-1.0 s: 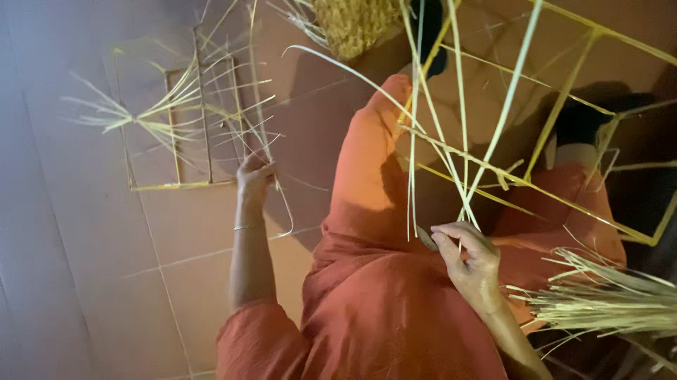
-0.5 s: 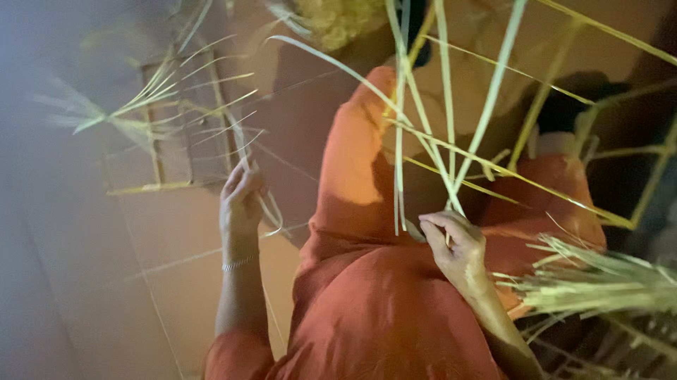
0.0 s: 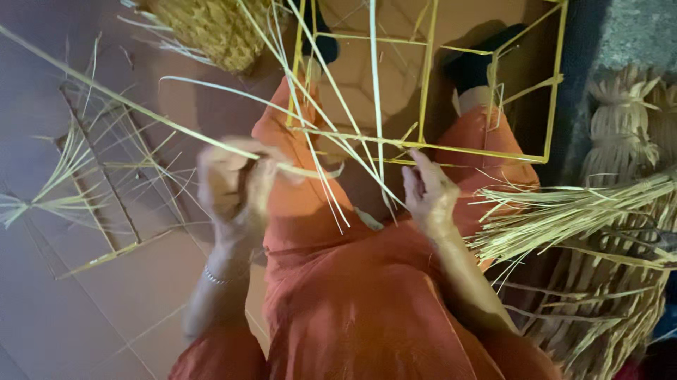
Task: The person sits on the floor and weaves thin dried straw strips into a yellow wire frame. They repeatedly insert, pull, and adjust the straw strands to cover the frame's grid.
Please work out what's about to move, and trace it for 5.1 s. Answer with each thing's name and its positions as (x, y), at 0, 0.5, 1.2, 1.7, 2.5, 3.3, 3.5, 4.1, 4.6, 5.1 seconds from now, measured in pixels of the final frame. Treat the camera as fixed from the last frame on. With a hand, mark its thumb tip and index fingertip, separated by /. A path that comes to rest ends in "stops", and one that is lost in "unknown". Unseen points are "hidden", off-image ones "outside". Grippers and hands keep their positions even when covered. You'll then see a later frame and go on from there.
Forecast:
yellow wire frame: (425, 79) (427, 71) (423, 79) (424, 79) (422, 100) (422, 101) (422, 99) (425, 85) (423, 80) (423, 79)
long pale straw strip: (148, 113) (407, 53) (399, 67) (401, 71) (404, 94) (395, 93) (397, 92) (391, 76) (387, 70) (398, 68)
left hand: (264, 159)/(252, 146) (403, 129)/(406, 123) (398, 136)/(391, 141) (405, 135)/(404, 129) (405, 127)/(400, 122) (394, 135)/(387, 126) (393, 140)/(388, 131) (388, 147)/(391, 138) (393, 150)/(401, 145) (394, 149)/(397, 149)
right hand: (407, 170)/(414, 152) (396, 172)/(406, 154) (390, 168)/(405, 151) (392, 163)/(399, 160) (395, 168)/(395, 171) (400, 176)/(407, 170) (406, 178)/(412, 172) (419, 152)/(417, 149) (420, 159)/(424, 156) (394, 169)/(400, 167)

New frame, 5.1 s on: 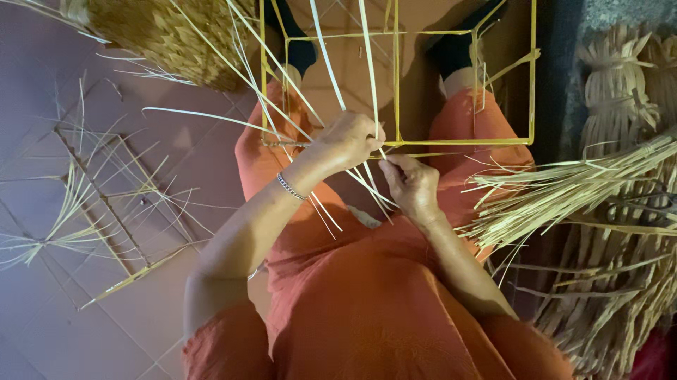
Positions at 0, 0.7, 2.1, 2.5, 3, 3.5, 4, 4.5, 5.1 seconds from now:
yellow wire frame: (397, 65) (397, 66) (376, 82) (379, 77) stops
long pale straw strip: (369, 58) (354, 61) (331, 45) (326, 41) (322, 38) (321, 28) (317, 32) (318, 35) (318, 40)
flat brown straw strip: hidden hidden hidden hidden hidden hidden (658, 222) outside outside
left hand: (378, 141)/(381, 141) (378, 143)/(380, 143) (372, 164)/(372, 160) (371, 161)/(372, 156) (368, 161)/(368, 156) stops
right hand: (381, 162)/(386, 159) (378, 162)/(379, 166) (535, 225)/(536, 228) (646, 291)/(674, 312) (674, 321)/(667, 324) (661, 321)/(653, 333) (633, 230)/(634, 221) outside outside

